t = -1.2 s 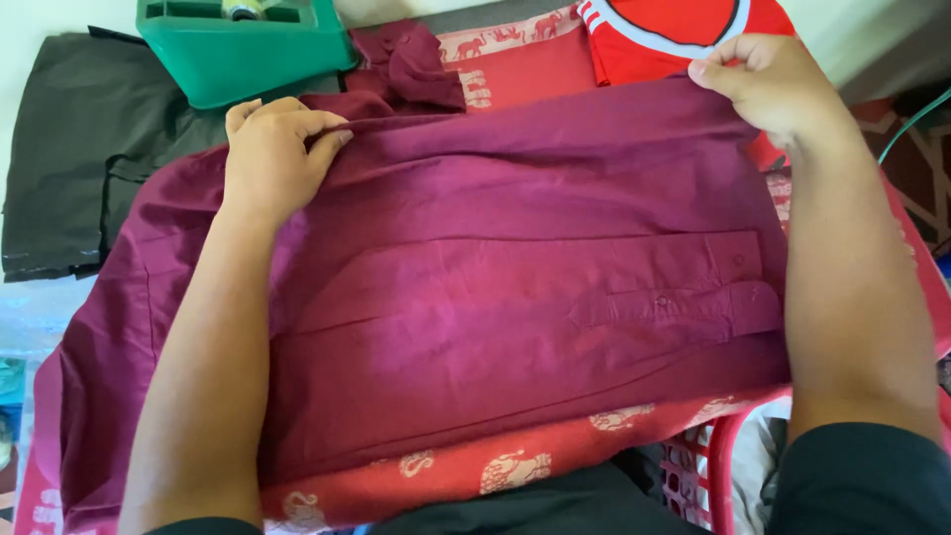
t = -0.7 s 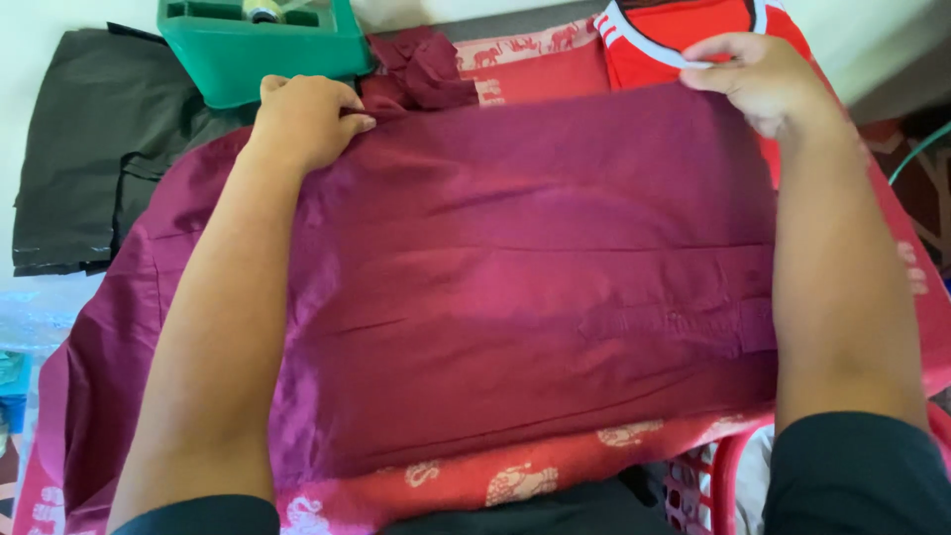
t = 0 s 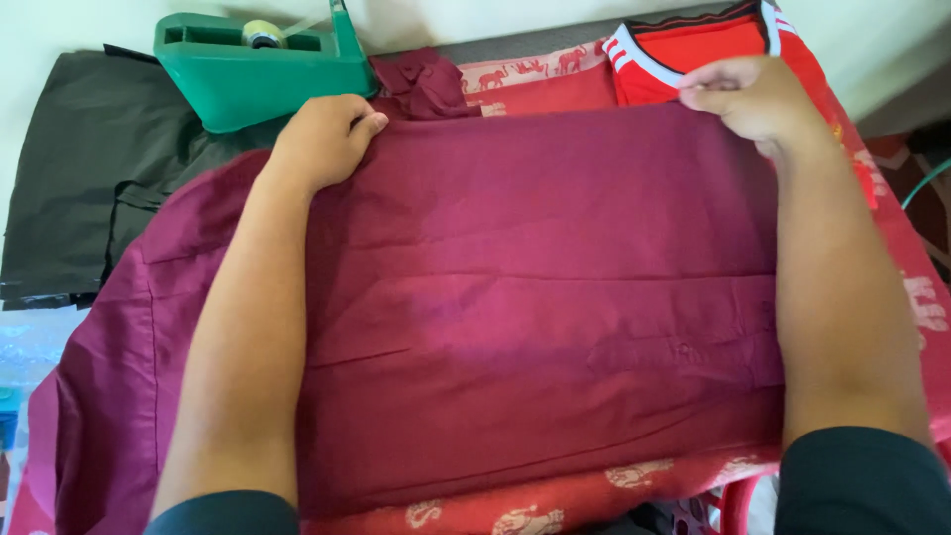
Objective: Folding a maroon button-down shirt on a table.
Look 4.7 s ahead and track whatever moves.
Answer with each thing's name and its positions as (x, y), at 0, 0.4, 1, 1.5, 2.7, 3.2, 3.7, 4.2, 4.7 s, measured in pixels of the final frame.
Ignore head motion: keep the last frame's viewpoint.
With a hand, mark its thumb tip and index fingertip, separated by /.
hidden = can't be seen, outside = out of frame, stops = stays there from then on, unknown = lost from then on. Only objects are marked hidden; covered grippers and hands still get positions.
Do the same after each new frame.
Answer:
maroon button-down shirt: (423, 302) (416, 295) (422, 292) (423, 290) (437, 277) (427, 286) (418, 288) (417, 286) (421, 279)
left hand: (378, 121)/(371, 130) (375, 120)/(368, 131) (376, 111)/(366, 124) (380, 136)/(367, 132) (384, 146)/(382, 137) (416, 140)/(402, 145) (412, 132)/(406, 132) (418, 127)/(414, 86) (548, 208)/(562, 148)
right hand: (687, 103)/(680, 91) (684, 99)/(684, 95) (654, 107)/(658, 102) (675, 116)/(676, 112) (697, 102)/(685, 74) (633, 90)/(626, 97) (651, 88)/(647, 68) (643, 89)/(648, 76) (650, 89)/(644, 76)

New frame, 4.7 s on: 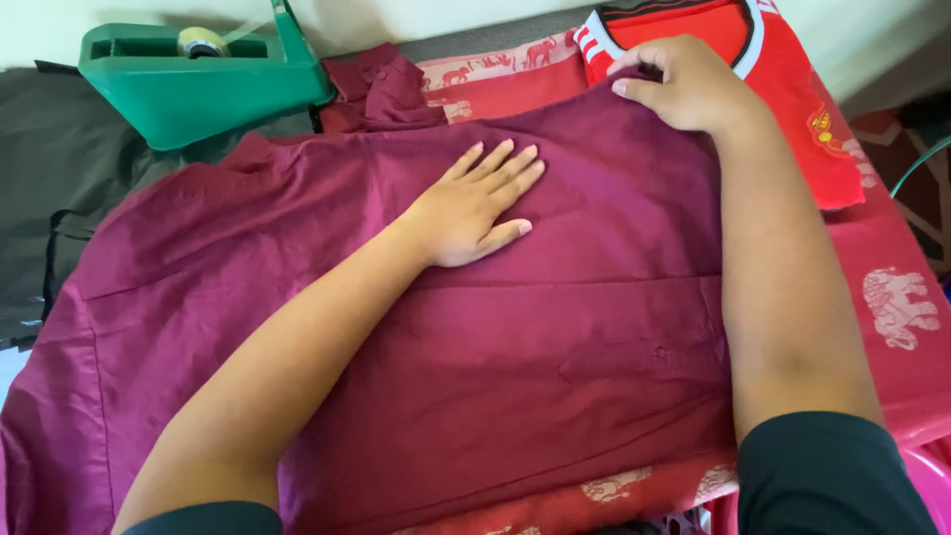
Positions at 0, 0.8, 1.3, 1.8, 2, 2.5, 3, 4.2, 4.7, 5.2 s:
maroon button-down shirt: (395, 309) (401, 305) (400, 307) (386, 297) (382, 301) (392, 296) (399, 294) (417, 281) (409, 272) (404, 273)
left hand: (526, 225)/(536, 158) (526, 113)/(515, 109) (470, 123)/(439, 112) (314, 145)/(288, 151) (299, 131)/(265, 123) (87, 116)/(66, 170) (126, 206)/(127, 210) (83, 169)/(69, 158) (57, 159)/(41, 161) (74, 153)/(67, 179)
right hand: (627, 84)/(619, 69) (640, 60)/(640, 63) (655, 43)/(655, 54) (634, 55)/(644, 59) (636, 39)/(644, 43) (632, 42)/(643, 43) (645, 34)/(646, 36) (657, 33)/(654, 41) (656, 29)/(655, 36) (642, 25)/(648, 30)

